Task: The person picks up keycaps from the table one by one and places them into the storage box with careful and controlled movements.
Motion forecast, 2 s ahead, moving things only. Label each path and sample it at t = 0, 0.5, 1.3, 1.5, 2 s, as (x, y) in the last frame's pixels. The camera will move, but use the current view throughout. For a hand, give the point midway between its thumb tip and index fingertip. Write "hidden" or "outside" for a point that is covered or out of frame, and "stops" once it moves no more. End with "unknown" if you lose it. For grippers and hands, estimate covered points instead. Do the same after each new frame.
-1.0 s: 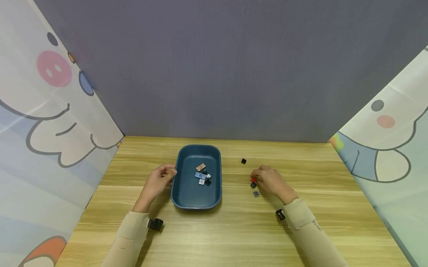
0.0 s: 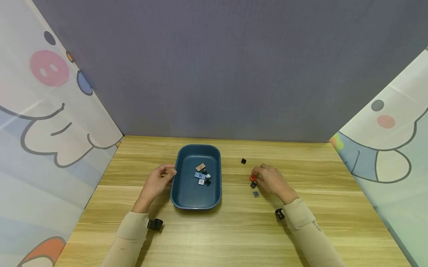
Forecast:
red keycap: (253, 179) (245, 172) (219, 170) (217, 172) (206, 183)
right hand: (255, 181) (247, 175) (220, 173) (218, 172) (222, 171)

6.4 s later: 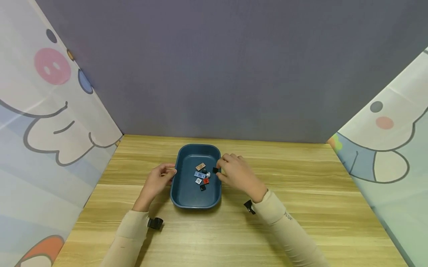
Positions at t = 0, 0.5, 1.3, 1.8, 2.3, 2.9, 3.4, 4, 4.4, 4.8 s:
black keycap: (215, 171) (209, 185) stops
gray keycap: (255, 193) (255, 193) (255, 193) (255, 193) (255, 193) (255, 193) (254, 192) (240, 180) (224, 178) (215, 180)
right hand: (217, 174) (217, 174) (240, 180) (256, 191) (258, 197) (258, 198) (257, 196) (242, 184) (225, 182) (216, 184)

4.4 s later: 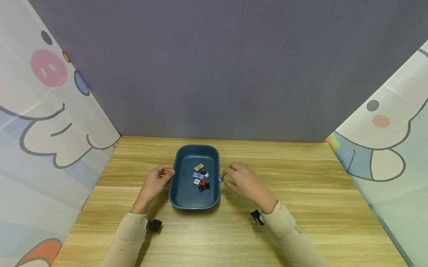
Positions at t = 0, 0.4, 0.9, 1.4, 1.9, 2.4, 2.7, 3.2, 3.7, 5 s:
gray keycap: (222, 179) (213, 180) (195, 204) stops
black keycap: (251, 184) (251, 184) (251, 184) (251, 184) (251, 184) (251, 184) (251, 184) (252, 184) (252, 184) (237, 168)
right hand: (223, 182) (214, 184) (216, 183) (224, 181) (238, 179) (251, 180) (254, 184) (254, 189) (253, 188) (238, 172)

